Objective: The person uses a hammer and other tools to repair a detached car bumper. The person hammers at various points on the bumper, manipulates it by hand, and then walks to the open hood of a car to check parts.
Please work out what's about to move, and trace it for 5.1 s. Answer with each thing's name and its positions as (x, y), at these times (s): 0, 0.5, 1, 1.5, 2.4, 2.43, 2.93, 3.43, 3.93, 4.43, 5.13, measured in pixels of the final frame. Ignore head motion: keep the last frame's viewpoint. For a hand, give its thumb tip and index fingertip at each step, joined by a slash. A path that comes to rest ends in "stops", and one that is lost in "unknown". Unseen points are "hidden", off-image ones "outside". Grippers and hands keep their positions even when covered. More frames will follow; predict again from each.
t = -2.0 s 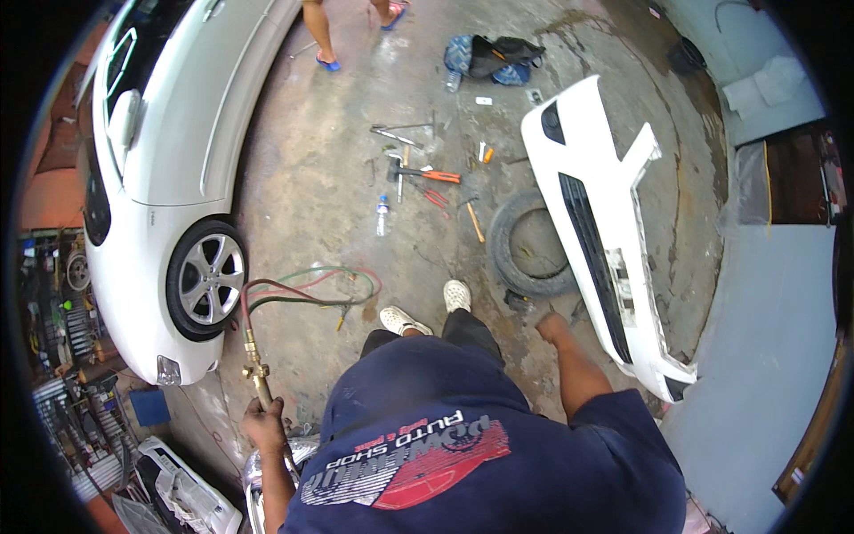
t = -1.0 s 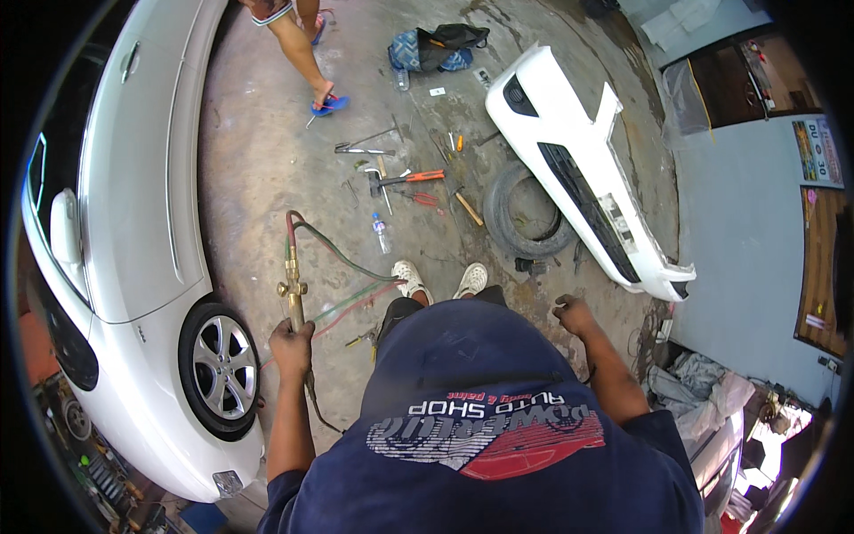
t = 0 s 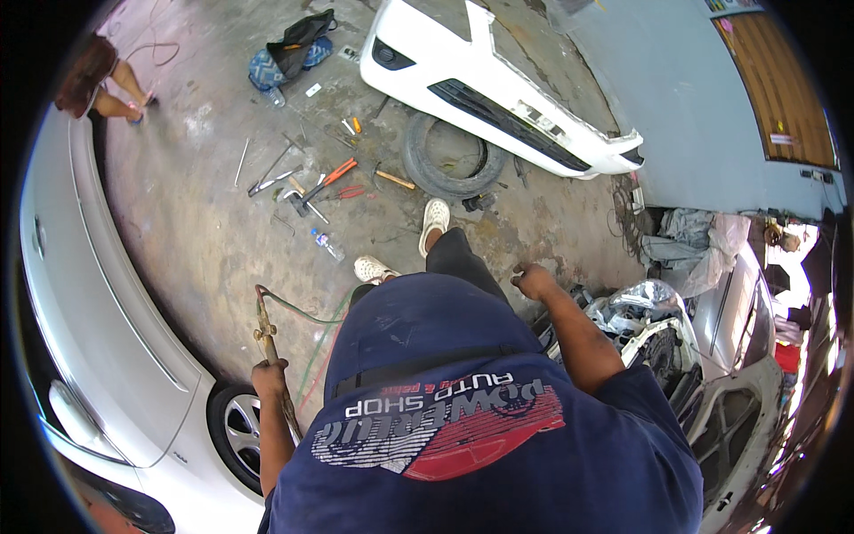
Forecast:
white car bumper: (504, 107) (504, 107) (504, 107) (504, 107) (504, 107) (504, 107) (504, 107) (510, 120) (534, 156) (554, 162) (553, 156)
brass gas torch with hoses: (267, 339) (251, 320) (247, 305) (303, 315) (410, 260) (409, 261) (410, 263) (488, 275) (468, 233) (477, 226) (473, 270)
left hand: (282, 362)/(277, 369) (264, 347)/(256, 351) (265, 334)/(256, 341) (323, 342)/(309, 350) (425, 266)/(416, 277) (424, 269)/(414, 280) (428, 273)/(415, 286) (507, 285)/(500, 301) (487, 247)/(483, 261) (496, 238)/(491, 251) (494, 282)/(492, 293)
right hand: (513, 281)/(517, 271) (502, 305)/(506, 298) (498, 307)/(501, 302) (543, 246)/(542, 239) (588, 243)/(587, 237) (592, 239)/(590, 233) (586, 158)/(585, 145) (542, 125)/(542, 111) (555, 155)/(550, 147) (565, 163)/(558, 158) (565, 164)/(555, 158)

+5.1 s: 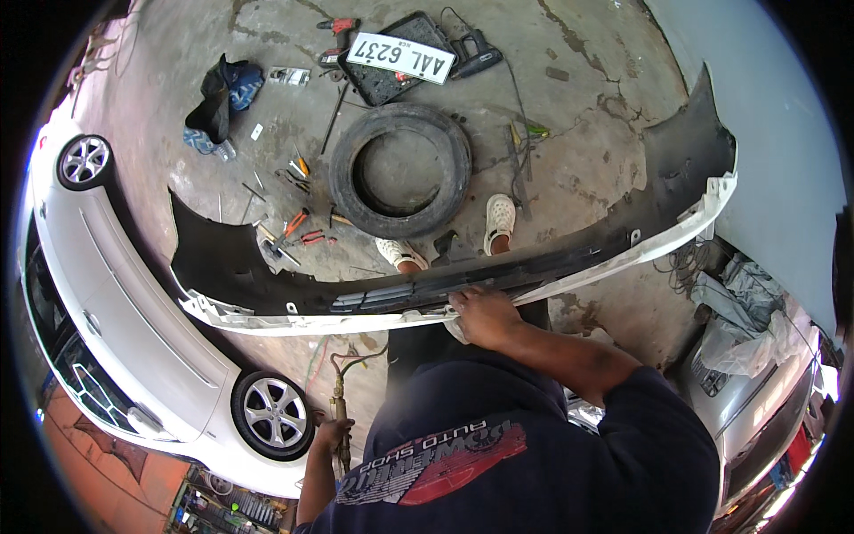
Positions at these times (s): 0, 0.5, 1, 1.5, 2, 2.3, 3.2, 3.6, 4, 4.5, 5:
white car bumper: (454, 296) (482, 307) (492, 308) (510, 251) (563, 139) (579, 124) (555, 130) (544, 127) stops
brass gas torch with hoses: (339, 407) (327, 398) (337, 390) (351, 392) (359, 404) (374, 406) (382, 398) (390, 407) (400, 410) (416, 413) (418, 416)
loose worn tire: (400, 171) (400, 171) (400, 171) (400, 171) (400, 171) (400, 171) (400, 171) (400, 172) (448, 191) (481, 189) (404, 170)
left hand: (353, 422)/(349, 430) (338, 415)/(336, 422) (350, 407)/(350, 413) (366, 410)/(362, 417) (373, 418)/(370, 427) (389, 423)/(385, 435) (392, 411)/(392, 421) (401, 417)/(402, 428) (411, 419)/(415, 429) (425, 424)/(429, 434) (425, 422)/(430, 432)
right hand: (461, 320)/(458, 299) (485, 333)/(476, 314) (515, 332)/(518, 311) (557, 283)/(571, 263) (632, 162)/(642, 163) (636, 137)/(645, 144) (565, 119)/(582, 110) (417, 215)/(433, 205) (459, 190)/(487, 185) (472, 174)/(491, 173) (386, 175)/(413, 172)

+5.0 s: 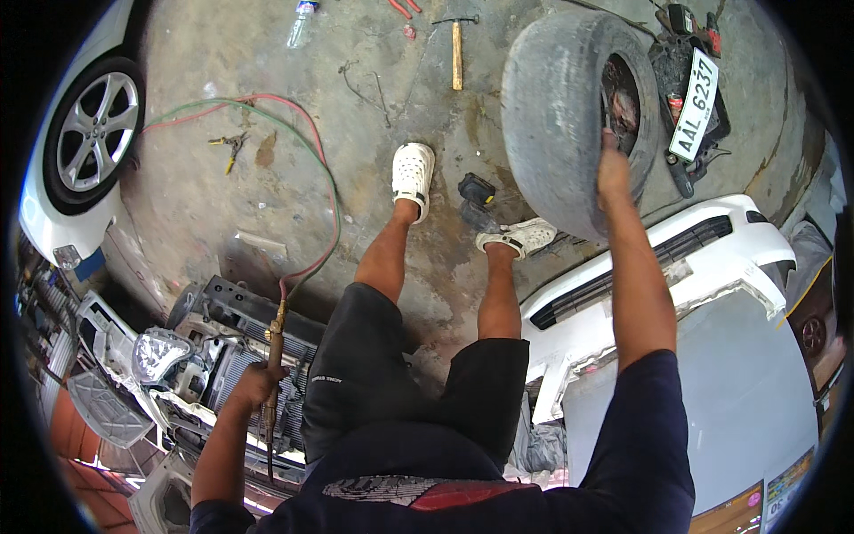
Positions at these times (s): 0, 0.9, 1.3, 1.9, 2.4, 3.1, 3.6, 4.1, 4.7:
white car bumper: (660, 283) (660, 283) (660, 283) (660, 283) (660, 283) (654, 285) (658, 278) (684, 326) (730, 361)
brass gas torch with hoses: (275, 347) (278, 330) (292, 334) (313, 346) (304, 340) (279, 327) (325, 343) (323, 332) (259, 299)
loose worn tire: (580, 127) (549, 119) stops
black and yellow cordless drill: (476, 202) (474, 200) (443, 179) (415, 66) stops
left hand: (285, 369)/(278, 379) (283, 357)/(279, 366) (302, 354)/(298, 365) (322, 362)/(322, 373) (318, 359)/(315, 367) (293, 348)/(290, 351) (330, 364)/(323, 372) (333, 353)/(324, 362) (265, 313)/(265, 314)
right hand: (607, 130)/(600, 154) (464, 230)/(478, 195) (448, 205)/(458, 175) (409, 81)/(439, 48) (533, 194)/(559, 180) (627, 289)/(628, 300) (626, 307)/(619, 309) (648, 366)/(643, 368) (619, 434)/(619, 428)

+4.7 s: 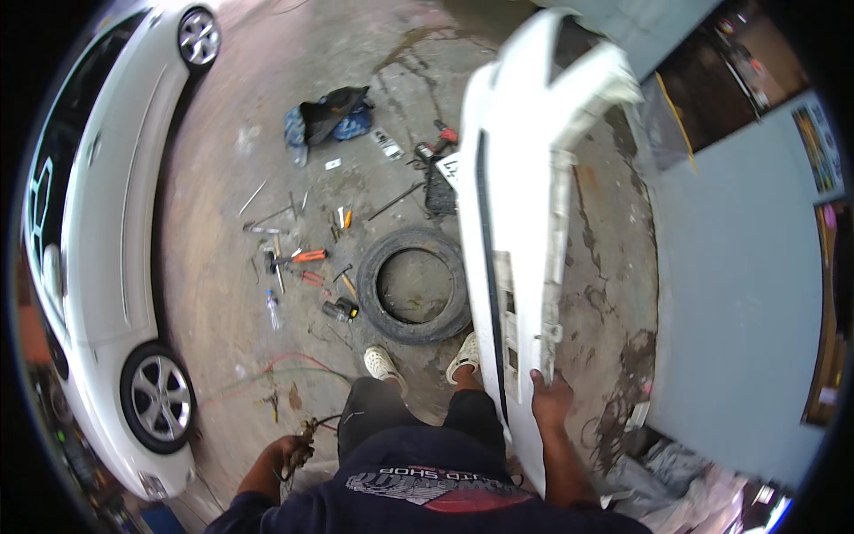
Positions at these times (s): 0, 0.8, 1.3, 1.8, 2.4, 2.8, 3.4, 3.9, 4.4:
white car bumper: (520, 267) (473, 373) (482, 345) (473, 342) (472, 340) (449, 344) (472, 339) (468, 333) (491, 326)
brass gas torch with hoses: (307, 433) (280, 420) (280, 410) (281, 398) (302, 440) (306, 454) (293, 450) (319, 446) (324, 432)
left hand: (311, 437)/(314, 444) (272, 431)/(275, 439) (288, 412)/(294, 420) (279, 402)/(284, 412) (298, 446)/(303, 458) (304, 460)/(306, 473) (295, 469)/(296, 481) (320, 460)/(321, 471) (330, 441)/(333, 453)
right hand: (534, 374)/(548, 374) (478, 391)/(488, 387) (504, 351)/(508, 347) (511, 348)/(509, 345) (513, 357)/(518, 345) (507, 349)/(519, 347) (540, 340)/(550, 340) (532, 341)/(548, 330) (576, 354)/(591, 343)

